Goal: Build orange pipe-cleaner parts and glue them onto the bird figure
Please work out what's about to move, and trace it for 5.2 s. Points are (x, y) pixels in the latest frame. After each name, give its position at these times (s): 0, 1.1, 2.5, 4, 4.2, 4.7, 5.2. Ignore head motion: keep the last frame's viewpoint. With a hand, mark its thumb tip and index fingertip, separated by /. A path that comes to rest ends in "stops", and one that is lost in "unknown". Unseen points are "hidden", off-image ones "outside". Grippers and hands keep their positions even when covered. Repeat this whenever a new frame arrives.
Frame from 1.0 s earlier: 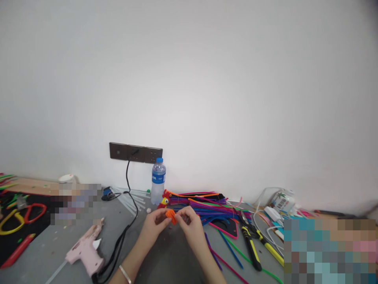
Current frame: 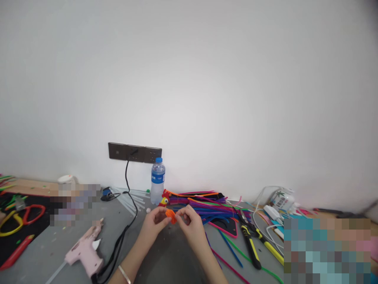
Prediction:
orange pipe-cleaner bundle: (171, 215) (173, 215) (173, 220) (169, 212) (169, 210) (166, 210) (177, 225)
left hand: (173, 218)/(170, 214) (173, 218)/(170, 215) (132, 200)/(136, 216) (172, 217)/(171, 212) (171, 215)/(170, 211) (168, 213)/(166, 210) (178, 230)/(176, 224)
right hand: (177, 214)/(177, 220) (179, 213)/(179, 217) (180, 220)/(179, 216) (178, 214)/(176, 218) (178, 214)/(175, 219) (179, 214)/(179, 217) (183, 218)/(185, 222)

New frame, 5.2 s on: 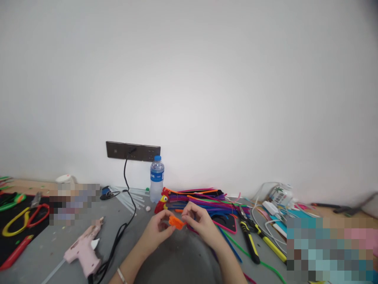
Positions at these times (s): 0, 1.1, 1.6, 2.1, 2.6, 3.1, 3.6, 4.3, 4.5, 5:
right hand: (182, 215)/(185, 219) (178, 223)/(185, 222) (178, 223)/(186, 219) (180, 218)/(190, 219) (178, 222)/(188, 220) (178, 223)/(187, 219) stops

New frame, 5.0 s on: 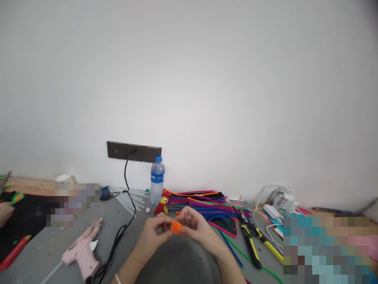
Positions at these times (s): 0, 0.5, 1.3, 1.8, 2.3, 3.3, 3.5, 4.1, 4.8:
orange pipe-cleaner bundle: (177, 227) (176, 227) (173, 221) stops
left hand: (176, 231)/(177, 229) (175, 229)/(176, 226) (172, 224)/(174, 222) (170, 223)/(171, 220) (169, 223)/(170, 221) (169, 222)/(173, 217) (168, 221)/(171, 218) stops
right hand: (180, 229)/(183, 221) (179, 227)/(181, 217) (176, 225)/(176, 212) (177, 222)/(178, 210) stops

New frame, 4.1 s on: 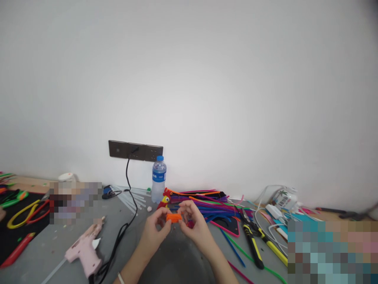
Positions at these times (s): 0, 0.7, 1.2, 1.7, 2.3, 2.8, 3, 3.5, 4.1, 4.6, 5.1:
right hand: (180, 221)/(180, 208) (179, 222)/(179, 208) (179, 222)/(179, 208) (178, 222)/(178, 208) (178, 222)/(178, 208) (179, 223)/(177, 208) (179, 223)/(177, 209) (180, 224)/(177, 208) (181, 224)/(174, 214) (181, 224)/(176, 221) (181, 224)/(177, 220)

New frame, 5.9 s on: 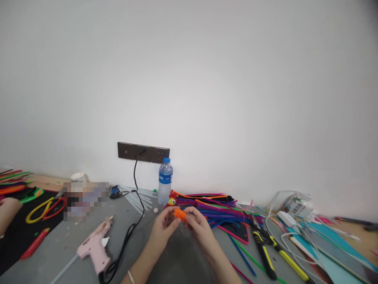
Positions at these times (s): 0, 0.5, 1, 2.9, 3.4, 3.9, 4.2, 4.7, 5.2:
orange pipe-cleaner bundle: (180, 214) (178, 215) (178, 213) (168, 207) (171, 211) (169, 207) (167, 203) stops
pink hot glue gun: (94, 245) (94, 245) (94, 245) (93, 242) (100, 232) (164, 211) (201, 199) (196, 207) (191, 209)
left hand: (181, 219)/(179, 208) (181, 218)/(179, 213) (180, 218)/(177, 213) (170, 210)/(169, 207) (174, 214)/(173, 210) (175, 211)/(172, 209) (169, 206)/(166, 203) (165, 204)/(164, 200) (169, 205)/(168, 204)
right hand: (186, 215)/(185, 214) (184, 215)/(183, 216) (183, 216)/(183, 218) outside/(95, 254) (99, 248)/(109, 225) unknown

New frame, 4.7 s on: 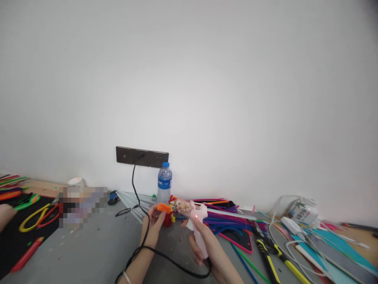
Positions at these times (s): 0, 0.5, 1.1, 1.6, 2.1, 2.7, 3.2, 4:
right hand: (196, 217)/(182, 226) (189, 220)/(177, 232) (189, 221)/(178, 233) (189, 221)/(180, 235) (188, 220)/(182, 237) (186, 221)/(178, 232) (193, 218)/(180, 224) (187, 221)/(176, 231)

